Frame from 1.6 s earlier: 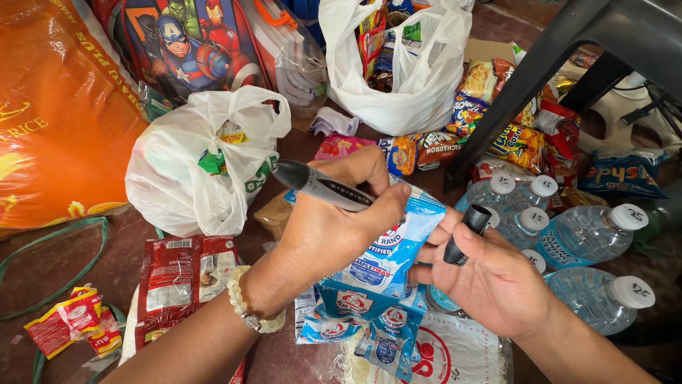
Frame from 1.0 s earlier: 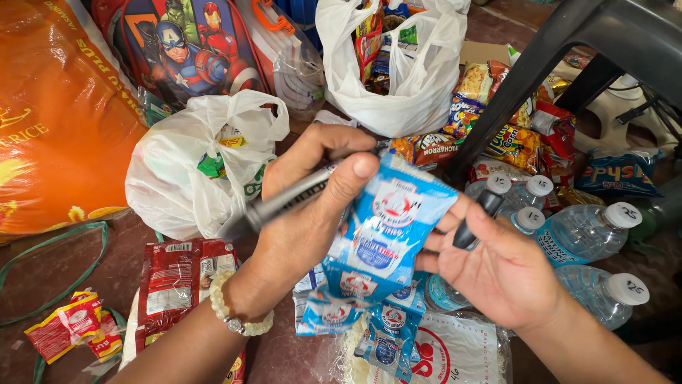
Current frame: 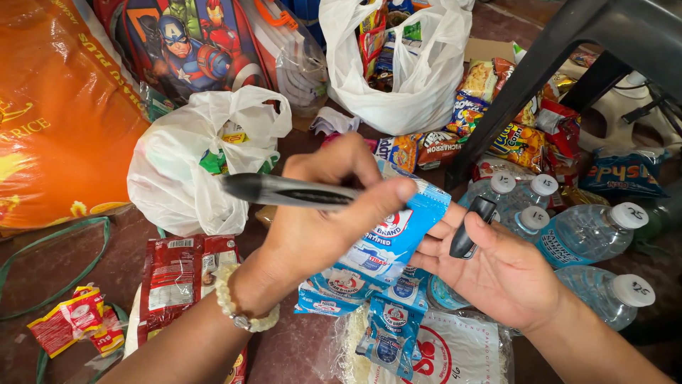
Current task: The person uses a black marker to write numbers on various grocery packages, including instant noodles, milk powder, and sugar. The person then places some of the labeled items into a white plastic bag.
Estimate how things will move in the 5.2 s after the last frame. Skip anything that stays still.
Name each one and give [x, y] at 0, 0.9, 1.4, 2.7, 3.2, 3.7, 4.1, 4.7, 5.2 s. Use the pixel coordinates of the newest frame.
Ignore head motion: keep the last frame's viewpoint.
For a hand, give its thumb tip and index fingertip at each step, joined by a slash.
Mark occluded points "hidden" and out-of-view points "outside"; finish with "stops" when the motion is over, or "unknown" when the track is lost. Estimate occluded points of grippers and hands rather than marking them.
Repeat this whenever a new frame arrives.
black and grey marker: [296, 193] [328, 196] [323, 227] [315, 196] [309, 183] [322, 195] [310, 188] [311, 215] [281, 187]
black marker cap: [472, 227] [466, 232] [497, 204] [465, 236] [466, 235] [466, 235] [467, 234] [474, 217] [466, 236]
long strip of blue milk powder sachets: [375, 245] [378, 256] [392, 221] [376, 262] [375, 257] [375, 260] [374, 259] [384, 228] [378, 244]
left hand: [404, 189]/[368, 198] [407, 197]/[373, 206] [388, 191]/[374, 166] [417, 199]/[378, 203] [392, 185]/[361, 200] [398, 192]/[364, 204] [399, 190]/[364, 203] [382, 179]/[372, 173] [361, 145]/[364, 142]
right hand: [472, 209]/[400, 196] [470, 218]/[398, 209] [511, 176]/[469, 192] [470, 220]/[391, 209] [467, 219]/[392, 206] [468, 218]/[390, 206] [469, 213]/[390, 205] [475, 194]/[418, 201] [469, 207]/[437, 239]

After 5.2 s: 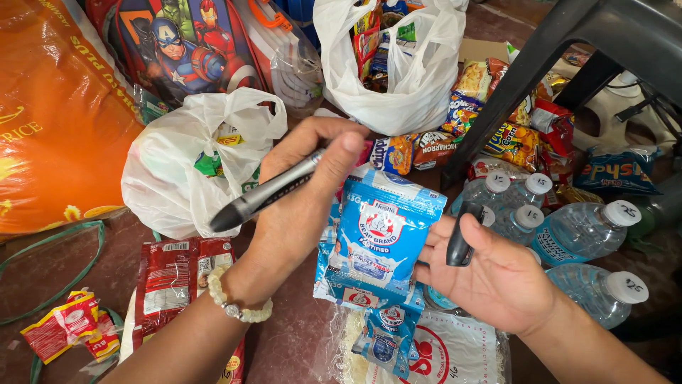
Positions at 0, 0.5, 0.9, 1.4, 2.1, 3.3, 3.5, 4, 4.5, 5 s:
black and grey marker: [277, 187] [317, 197] [325, 205] [300, 203] [324, 195] [342, 212] [341, 205] [283, 170] [293, 191] [278, 170]
black marker cap: [464, 235] [466, 231] [468, 231] [479, 222] [461, 244] [464, 235] [462, 235] [406, 287] [398, 258] [417, 248]
long strip of blue milk powder sachets: [375, 243] [375, 256] [376, 262] [378, 248] [373, 244] [379, 264] [381, 262] [356, 268] [354, 253] [354, 253]
short strip of blue milk powder sachets: hidden hidden hidden hidden hidden [291, 195] [291, 195] [291, 195] [314, 191] [339, 146]
left hand: [357, 144]/[360, 141] [405, 195]/[370, 208] [413, 201]/[377, 208] [387, 171]/[368, 168] [372, 153]/[359, 152] [414, 211]/[382, 215] [412, 212]/[380, 218] [320, 160]/[318, 184] [311, 188]/[298, 183] [322, 159]/[310, 145]
right hand: [466, 206]/[435, 238] [474, 204]/[403, 213] [476, 204]/[399, 216] [486, 194]/[405, 201] [467, 222]/[388, 235] [466, 212]/[391, 214] [466, 214]/[396, 223] [394, 300]/[381, 296] [380, 263]/[360, 253] [413, 226]/[382, 240]

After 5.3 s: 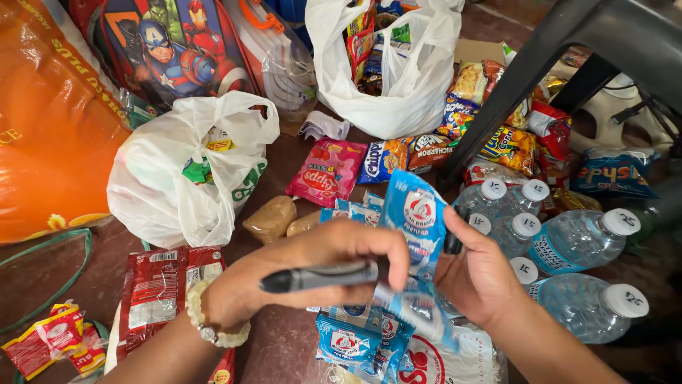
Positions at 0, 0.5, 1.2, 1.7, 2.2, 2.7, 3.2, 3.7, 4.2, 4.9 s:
black and grey marker: [320, 277] [312, 211] [335, 196] [333, 192] [334, 211] [315, 200] [337, 208] [341, 199] [343, 199] [261, 163]
black marker cap: [453, 237] [446, 244] [455, 247] [456, 247] [482, 226] [438, 253] [452, 243] [451, 246] [449, 246] [391, 297]
short strip of blue milk powder sachets: [416, 251] [388, 267] [368, 278] [369, 279] [388, 238] [365, 238] [365, 278] [361, 282] [351, 288] [356, 278]
left hand: [386, 305]/[395, 285] [417, 202]/[397, 203] [393, 189]/[364, 201] [399, 195]/[365, 206] [399, 190]/[384, 165] [376, 168]/[357, 143] [413, 220]/[380, 225] [407, 219]/[376, 226] [410, 221]/[378, 227] [313, 154]/[300, 175]
right hand: [450, 210]/[416, 213] [432, 229]/[411, 224] [443, 232]/[424, 226] [446, 230]/[425, 226] [475, 202]/[436, 194] [419, 254]/[395, 242] [424, 257]/[417, 248] [422, 264]/[410, 241] [419, 262]/[407, 242] [401, 297]/[386, 288]

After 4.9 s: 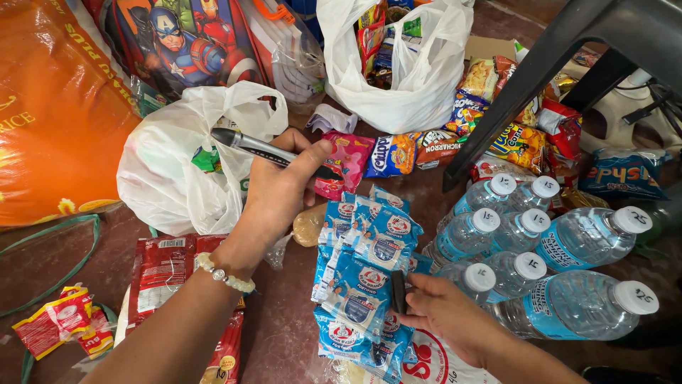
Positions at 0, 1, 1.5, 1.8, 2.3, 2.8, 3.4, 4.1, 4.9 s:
black and grey marker: [275, 155] [302, 233] [269, 148] [321, 146] [372, 166] [361, 196] [374, 203] [350, 203] [280, 216]
black marker cap: [399, 292] [390, 297] [418, 261] [451, 231] hidden hidden hidden hidden hidden
short strip of blue milk powder sachets: [370, 272] [362, 315] stops
clear bag of brown sugar: [309, 226] [309, 226] [296, 205] [399, 247] [406, 277] [422, 275] [423, 279] [408, 274] [290, 274]
clear bag of brown sugar: [279, 212] [279, 212] [279, 212] [279, 212] [279, 212] [279, 212] [279, 212] [279, 212] [292, 204]
left hand: [327, 147]/[313, 168] [297, 242]/[285, 239] [302, 166]/[302, 174] [367, 194]/[370, 192] [407, 187]/[399, 201] [442, 217]/[396, 230] [438, 234]/[402, 241] [400, 198]/[394, 185] [282, 214]/[282, 198]
right hand: [409, 293]/[393, 284] [390, 310]/[380, 289] [416, 273]/[402, 259] [442, 231]/[429, 204] [418, 274]/[390, 258] [456, 223]/[405, 218] [453, 231]/[410, 235] [444, 235]/[404, 234] [393, 267]/[373, 274]

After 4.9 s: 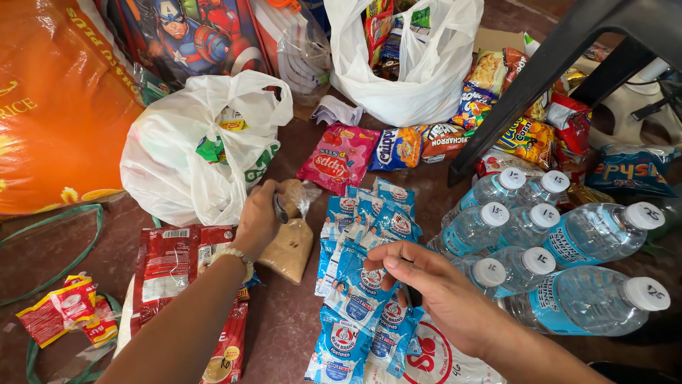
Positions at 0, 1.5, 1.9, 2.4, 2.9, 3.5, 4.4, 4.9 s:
black and grey marker: [279, 208] [344, 195] [360, 183] [369, 191] [365, 191] [302, 191] [353, 185] [377, 213]
black marker cap: hidden [472, 271] [460, 277] [454, 279] [454, 279] [430, 266] [426, 250] [413, 252]
clear bag of brown sugar: [291, 196] [423, 238] [411, 257] [407, 268] [405, 268] [346, 221] [278, 232] [278, 232]
left hand: [281, 206]/[281, 190] [406, 181]/[392, 178] [428, 213]/[391, 217] [423, 233]/[394, 229] [432, 216]/[401, 222] [345, 191]/[336, 185] [398, 188]/[380, 206] [420, 222]/[451, 232]
right hand: [392, 260]/[372, 266] [459, 207]/[430, 218] [447, 215]/[420, 230] [438, 228]/[410, 233] [441, 230]/[410, 228] [416, 245]/[405, 239] [403, 257]/[394, 251] [398, 262]/[396, 280]

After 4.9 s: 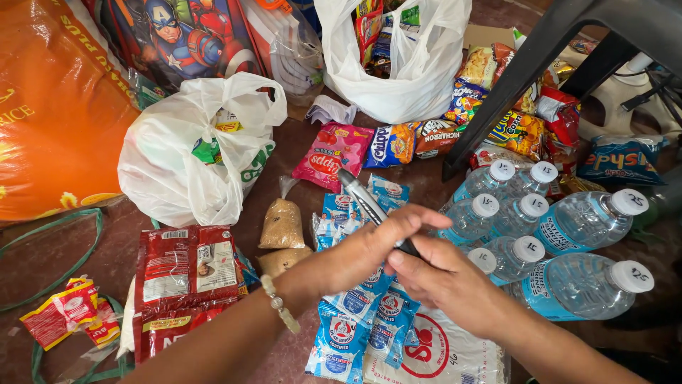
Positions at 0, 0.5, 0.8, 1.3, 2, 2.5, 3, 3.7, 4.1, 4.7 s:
black and grey marker: [373, 209] [334, 165] [316, 185] [293, 210] stops
black marker cap: [408, 246] hidden hidden hidden [215, 290] stops
left hand: [415, 216]/[446, 225] [350, 189]/[348, 191] [319, 229]/[303, 210] [290, 212]/[282, 191] outside outside outside outside outside outside
right hand: [395, 257]/[394, 275] [373, 270]/[370, 235] [351, 261]/[340, 218] [283, 214]/[285, 173] outside outside outside outside outside outside

